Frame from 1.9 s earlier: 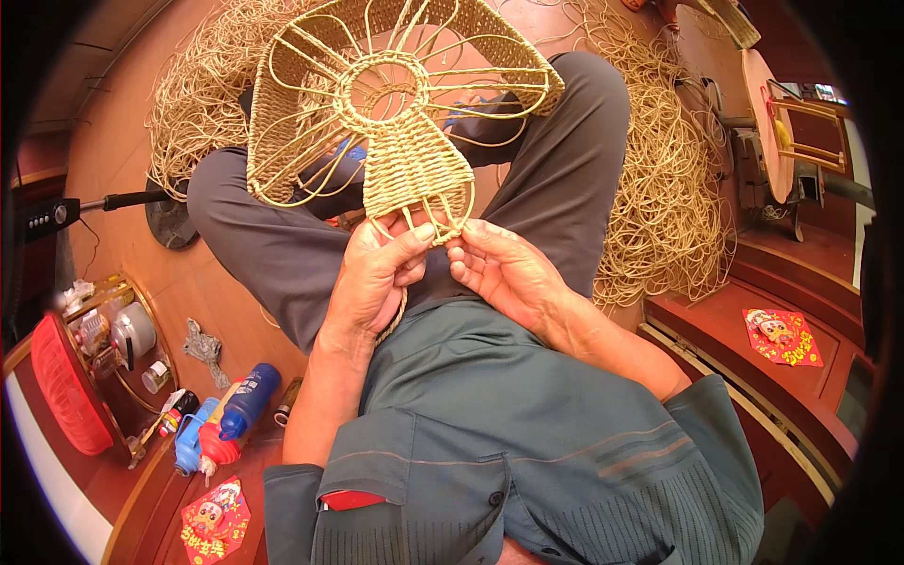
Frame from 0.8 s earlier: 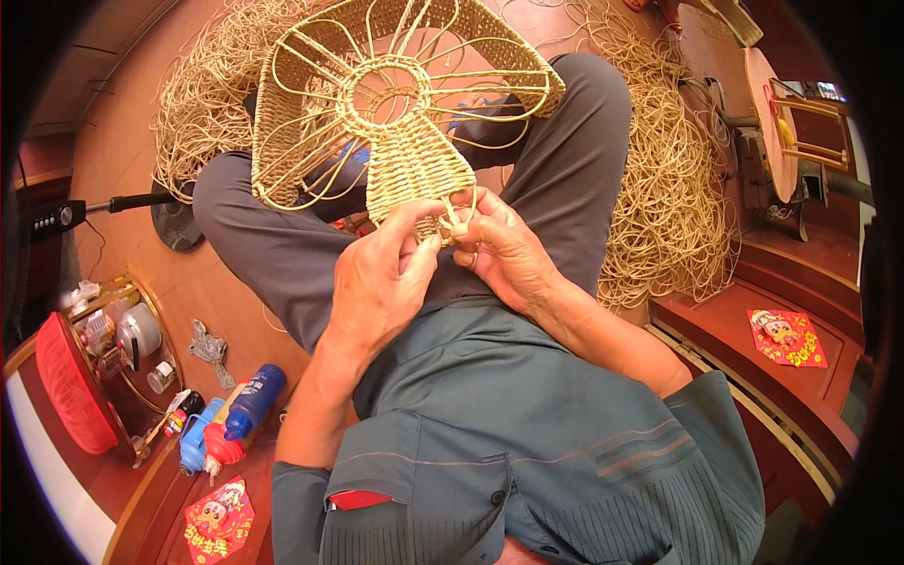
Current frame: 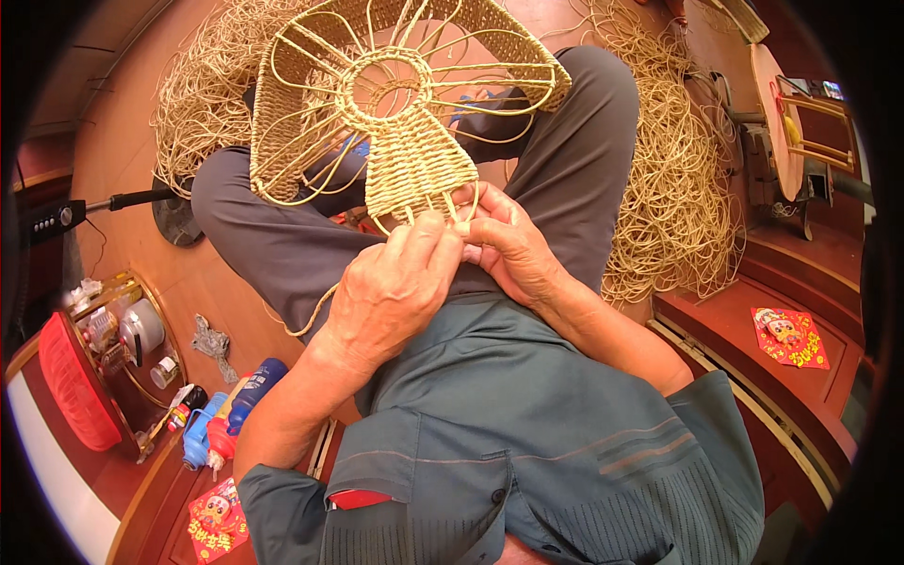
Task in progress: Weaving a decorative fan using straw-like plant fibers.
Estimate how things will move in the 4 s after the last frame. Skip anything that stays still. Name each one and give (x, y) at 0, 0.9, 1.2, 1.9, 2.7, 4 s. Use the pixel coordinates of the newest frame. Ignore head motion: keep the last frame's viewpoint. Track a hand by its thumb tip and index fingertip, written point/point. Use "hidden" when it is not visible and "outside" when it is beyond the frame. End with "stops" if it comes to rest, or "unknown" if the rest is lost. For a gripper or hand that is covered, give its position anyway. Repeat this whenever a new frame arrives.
long twisted straw cord: (319, 304) (308, 322) (300, 335) (311, 345) (315, 350) (332, 265)
left hand: (433, 259)/(440, 241) (414, 216)/(416, 175) (389, 226)/(379, 205) (429, 210)/(429, 199) (404, 232)/(411, 229) (389, 254)/(378, 242)
right hand: (463, 219)/(457, 195) (428, 227)/(427, 196) (432, 223)/(434, 178) (431, 222)/(433, 184) (437, 223)/(433, 208) (416, 236)/(420, 212)

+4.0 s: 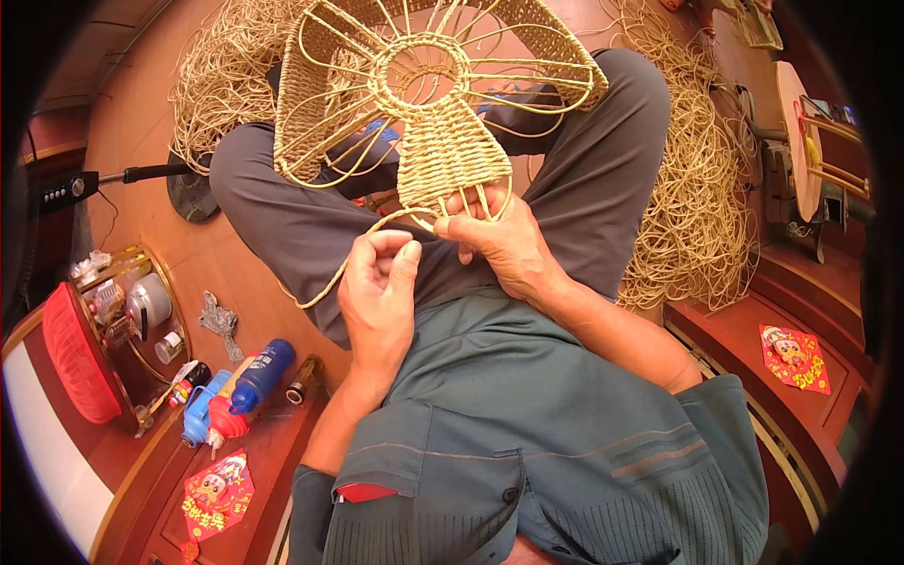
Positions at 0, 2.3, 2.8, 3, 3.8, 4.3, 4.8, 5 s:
long twisted straw cord: (353, 249) (332, 279) (299, 257) (266, 263) (394, 238) (429, 250) (429, 253) (430, 243)
left hand: (413, 241)/(401, 228) (181, 371)/(179, 368) (226, 298)/(225, 298) (141, 330)/(137, 338) (355, 261)/(352, 232) (417, 259)/(411, 234) (425, 230)/(424, 242) (431, 248)/(426, 256)
right hand: (441, 225)/(447, 201) (438, 218)/(432, 221) stops

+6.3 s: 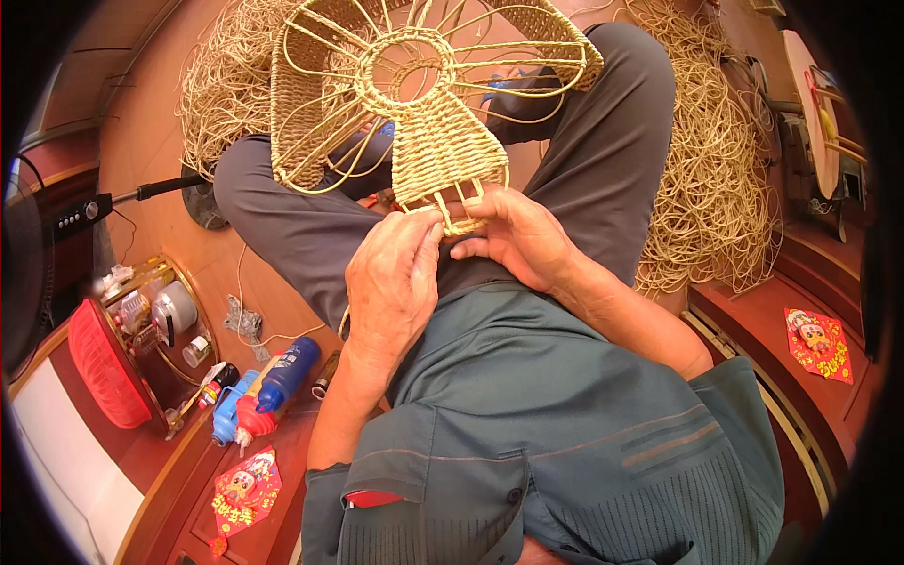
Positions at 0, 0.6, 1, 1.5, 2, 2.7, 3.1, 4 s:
long twisted straw cord: (346, 316) (347, 305) (347, 299) (355, 254) (352, 251) (356, 247) (359, 244) (367, 245)
left hand: (431, 228)/(433, 215) (433, 229)/(434, 218) (433, 226)/(429, 215) (445, 229)/(442, 219) (458, 219)/(458, 215) (459, 221)/(455, 217) (460, 219)/(462, 207) (476, 229)/(482, 197)
right hand: (476, 198)/(449, 194) (466, 202)/(449, 190) (459, 206)/(443, 190) (462, 207)/(452, 182) (477, 205)/(461, 176) (480, 195)/(476, 159) (492, 181)/(499, 151) (499, 186)/(505, 168)

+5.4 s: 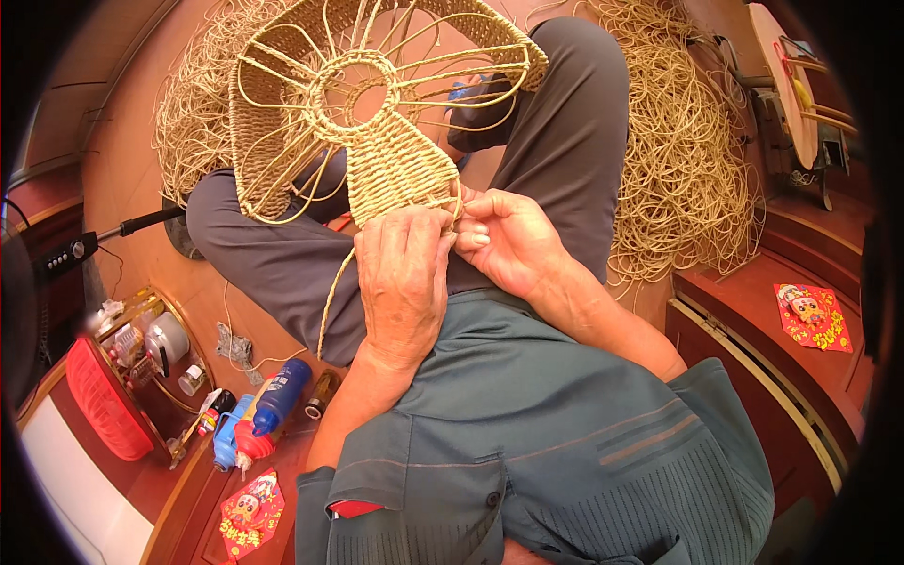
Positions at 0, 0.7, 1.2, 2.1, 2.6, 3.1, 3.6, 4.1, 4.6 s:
long twisted straw cord: (336, 280) (504, 197) (586, 185) (598, 148) (480, 198) (623, 184) (484, 195) (531, 186) (542, 173)
left hand: (444, 237)/(446, 218) (465, 229)/(473, 209) (472, 229)/(471, 216) (471, 231)/(470, 214) (465, 228)/(471, 213) (467, 230)/(468, 216) (463, 224)/(465, 212) (450, 211)/(441, 202) (453, 222)/(446, 210)
right hand: (466, 200)/(455, 186) (549, 202)/(551, 182) (702, 176)/(714, 180) (760, 142)/(751, 135) (513, 197)/(498, 178) (843, 241)/(836, 246) (506, 201)/(498, 181) (743, 136)/(742, 131) (478, 209)/(461, 179)

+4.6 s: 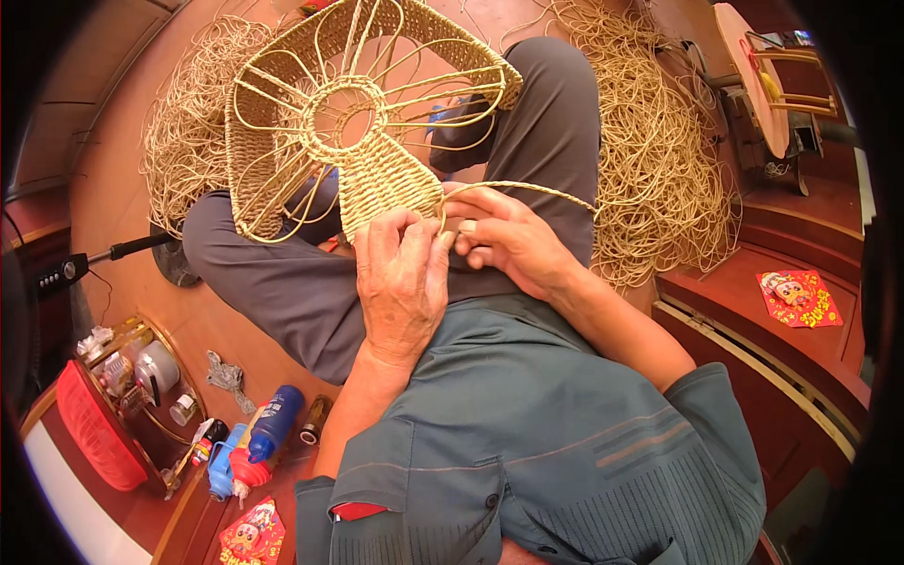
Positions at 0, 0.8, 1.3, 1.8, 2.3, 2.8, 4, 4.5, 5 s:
long twisted straw cord: (523, 185) (523, 172) (550, 183) (519, 227) (518, 176) (528, 236) (524, 211) (519, 205) (517, 203)
left hand: (441, 236)/(434, 224) (434, 252)/(427, 233) (452, 229)/(449, 225) (434, 224)/(427, 219) (418, 221)/(413, 216) (424, 219)/(418, 219) (373, 230)/(370, 227) (413, 232)/(398, 222) (415, 229)/(401, 232)
right hand: (464, 223)/(446, 197) (460, 219)/(439, 203) (672, 182)/(672, 171) (675, 168)/(675, 144) (598, 169)/(590, 171) (788, 192)/(787, 191) (437, 223)/(430, 221) (432, 221)/(421, 229) (440, 225)/(428, 225)

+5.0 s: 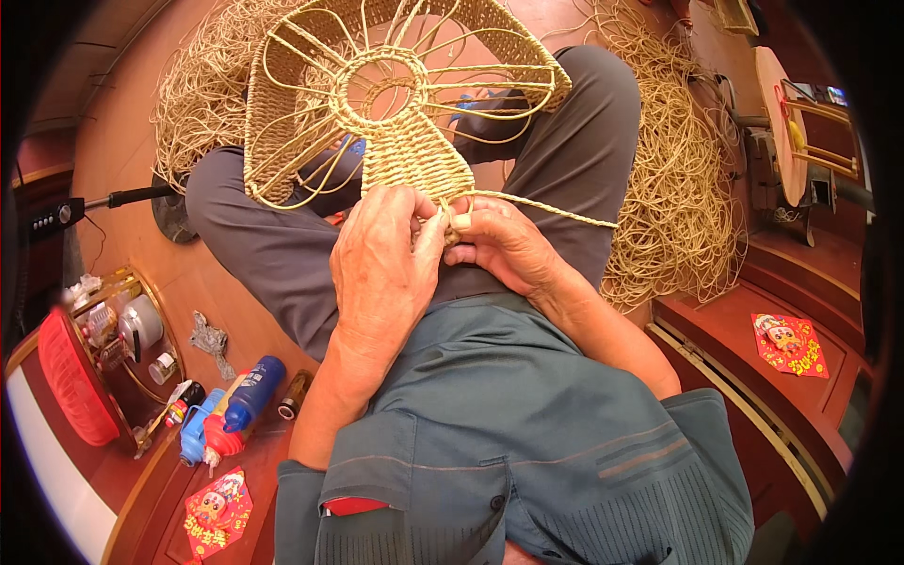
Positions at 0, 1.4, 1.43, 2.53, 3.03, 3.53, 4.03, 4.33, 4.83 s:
long twisted straw cord: (542, 206) (409, 209) (409, 203) (545, 211) (547, 209) (403, 234) (364, 257) (375, 261) (341, 257)
left hand: (435, 216)/(421, 217) (351, 212)/(350, 198) (348, 202)/(346, 189) (411, 217)/(401, 195) (387, 219)/(393, 194) (390, 253)/(376, 216) (306, 273)/(322, 250) (345, 260)/(341, 242) (268, 281)/(279, 267)
right hand: (460, 216)/(447, 214) (441, 255)/(435, 235) (441, 255)/(435, 235) (432, 256)/(433, 237) (428, 258)/(437, 244) (425, 253)/(428, 240) (417, 264)/(406, 251) (423, 259)/(418, 250) (419, 267)/(421, 257)

